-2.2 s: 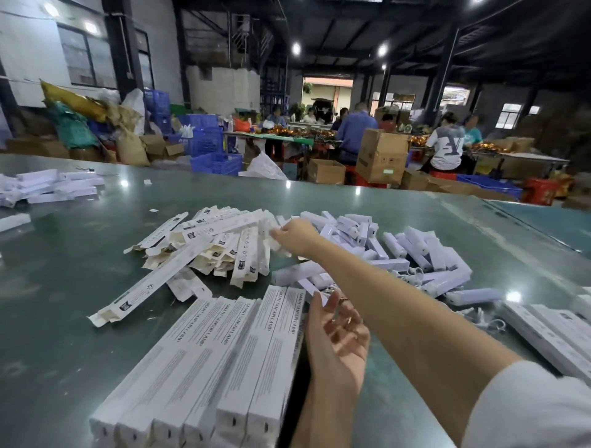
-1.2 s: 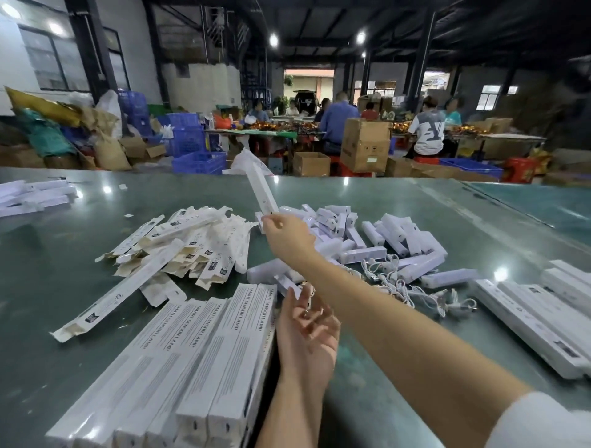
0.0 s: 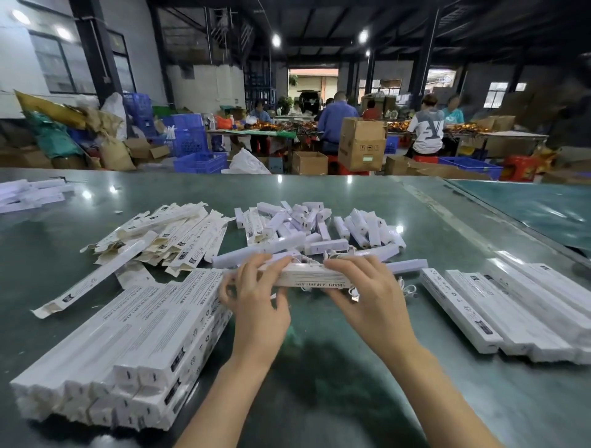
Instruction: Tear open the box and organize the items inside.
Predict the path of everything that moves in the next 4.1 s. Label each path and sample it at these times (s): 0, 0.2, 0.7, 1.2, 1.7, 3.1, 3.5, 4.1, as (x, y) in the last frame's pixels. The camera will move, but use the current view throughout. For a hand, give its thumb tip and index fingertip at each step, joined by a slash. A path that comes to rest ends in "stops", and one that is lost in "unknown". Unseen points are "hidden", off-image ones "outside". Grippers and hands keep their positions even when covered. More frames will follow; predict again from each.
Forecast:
long white printed carton: (300, 275) (317, 241) (273, 264) (268, 262) (270, 262) (304, 269) (254, 247) (243, 233)
left hand: (281, 292)/(286, 254) (293, 271)/(273, 246) (282, 273)/(299, 282) (284, 274)/(299, 278) (283, 273)/(300, 278) (290, 266)/(314, 284) (260, 262)/(266, 257) (262, 260)/(252, 245)
right hand: (328, 284)/(329, 255) (337, 270)/(346, 262) (300, 296)/(310, 289) (307, 291)/(313, 285) (306, 289)/(305, 285) (310, 295)/(314, 265) (314, 293)/(306, 273) (266, 279)/(271, 279)

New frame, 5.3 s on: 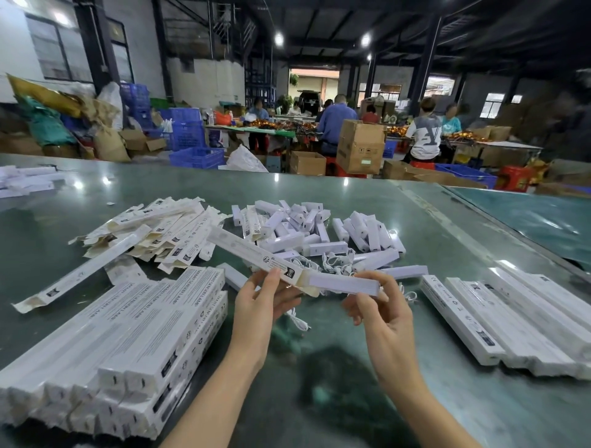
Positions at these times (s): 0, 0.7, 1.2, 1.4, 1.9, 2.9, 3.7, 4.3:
long white printed carton: (259, 258) (276, 263) (285, 266) (293, 267) (288, 269) (314, 274) (338, 287) (338, 290)
white bar lamp: (342, 284) (328, 286) hidden hidden hidden hidden hidden hidden
left hand: (276, 270)/(282, 269) (291, 273)/(306, 272) (303, 280)/(317, 276) (313, 286)/(323, 283) (304, 282)/(319, 279) (265, 263)/(261, 253) (273, 266)/(286, 255) (278, 275)/(283, 260)
right hand: (357, 297)/(353, 281) (332, 300)/(350, 294) (332, 297)/(320, 291) (322, 305)/(310, 295) (309, 317)/(305, 307) (360, 286)/(344, 302) (372, 290)/(354, 291) (370, 291)/(356, 291)

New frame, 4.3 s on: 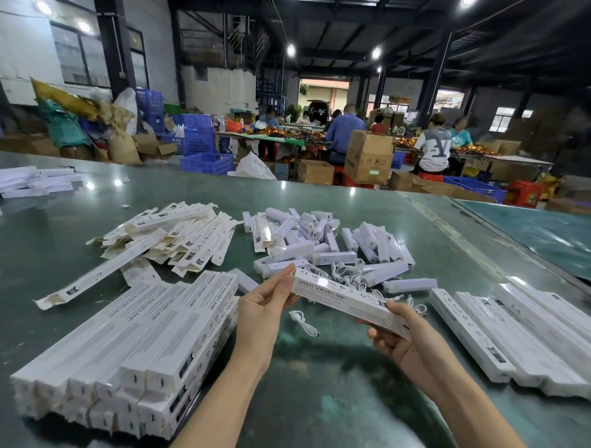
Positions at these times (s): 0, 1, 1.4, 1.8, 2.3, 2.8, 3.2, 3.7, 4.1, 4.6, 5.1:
long white printed carton: (349, 300) (312, 288) (272, 275) (269, 272) (275, 276) (272, 273) (273, 261) (275, 270) (271, 276) (276, 277) (281, 276)
coiled white cable: (304, 323) (304, 323) (304, 323) (308, 314) (310, 321) (306, 316) (332, 325) (341, 321) (359, 276) (340, 313) (356, 300)
left hand: (292, 282)/(296, 268) (313, 283)/(320, 277) (261, 264)/(279, 264) (255, 263)/(275, 268) (270, 265)/(287, 267) (263, 265)/(281, 268) (258, 262)/(273, 263) (262, 263)/(279, 267) (278, 270)/(281, 266) (284, 275)/(280, 264) (293, 279)/(284, 263)
right hand: (381, 302)/(366, 301) (324, 327)/(321, 318) (329, 319)/(327, 314) (315, 315)/(315, 320) (320, 319)/(320, 328) (318, 308)/(308, 315) (339, 322)/(336, 318) (344, 326)/(353, 333) (361, 287)/(359, 292) (350, 321)/(355, 330) (362, 309)/(367, 317)

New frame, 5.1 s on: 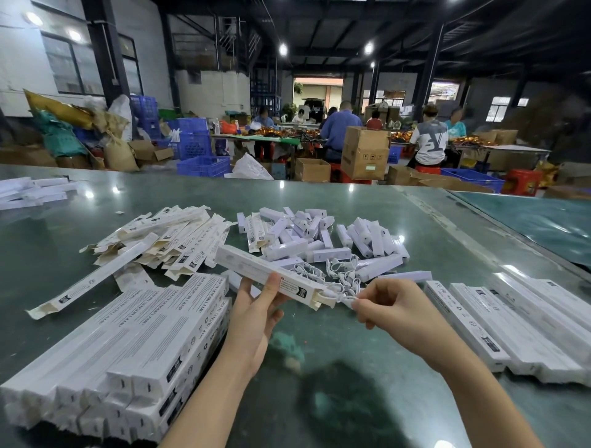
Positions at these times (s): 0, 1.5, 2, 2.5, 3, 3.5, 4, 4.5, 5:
long white printed carton: (271, 275) (283, 282) (281, 282) (277, 281) (272, 281) (284, 285) (282, 286) (282, 281) (296, 287)
coiled white cable: (340, 296) (341, 287) (340, 289) (335, 290) (334, 291) (346, 290) (357, 289) (368, 287) (373, 276)
left hand: (281, 278)/(274, 262) (292, 281)/(289, 274) (299, 284)/(303, 278) (298, 279)/(299, 278) (292, 283)/(295, 274) (301, 290)/(303, 276) (301, 288)/(305, 279) (292, 276)/(299, 269) (307, 282)/(318, 276)
right hand: (352, 304)/(357, 312) (326, 297)/(321, 298) (328, 301)/(329, 303) (320, 306)/(318, 302) (322, 307)/(315, 305) (330, 306)/(323, 300) (330, 311)/(320, 306) (375, 277)/(379, 278) (344, 308)/(335, 303)

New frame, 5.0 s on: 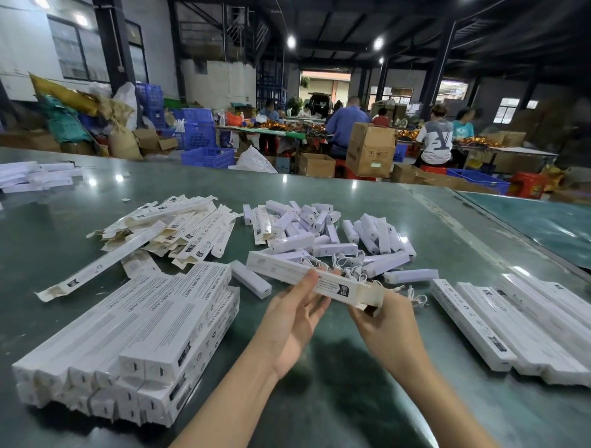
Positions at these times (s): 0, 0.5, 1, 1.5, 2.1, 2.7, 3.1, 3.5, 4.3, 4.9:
long white printed carton: (307, 279) (280, 270) (282, 272) (290, 277) stops
coiled white cable: (384, 270) (391, 256) (350, 291) (354, 284) hidden hidden hidden hidden hidden hidden
left hand: (318, 275)/(329, 269) (288, 262)/(299, 266) (293, 266)/(302, 266) (308, 275)/(315, 269) (310, 276)/(313, 264) (311, 281)/(314, 271) (302, 271)/(311, 265) (305, 275)/(315, 270) (305, 274)/(318, 274) (303, 276)/(311, 272)
right hand: (352, 302)/(343, 297) (393, 267)/(395, 271) (360, 296)/(375, 305) (341, 293)/(340, 293) (345, 291)/(360, 290) (342, 300)/(330, 297) (340, 288)/(337, 277) (346, 282)/(346, 278) (340, 285)/(341, 283) (339, 281)/(342, 268)

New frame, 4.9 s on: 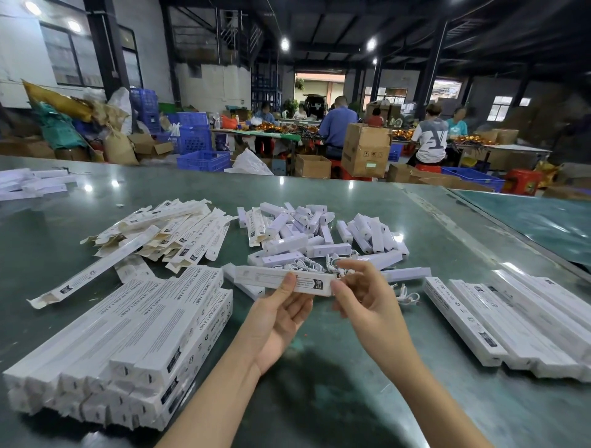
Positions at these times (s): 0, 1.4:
left hand: (295, 277)/(303, 273) (278, 268)/(310, 280)
right hand: (330, 282)/(333, 269) (300, 330)/(290, 312)

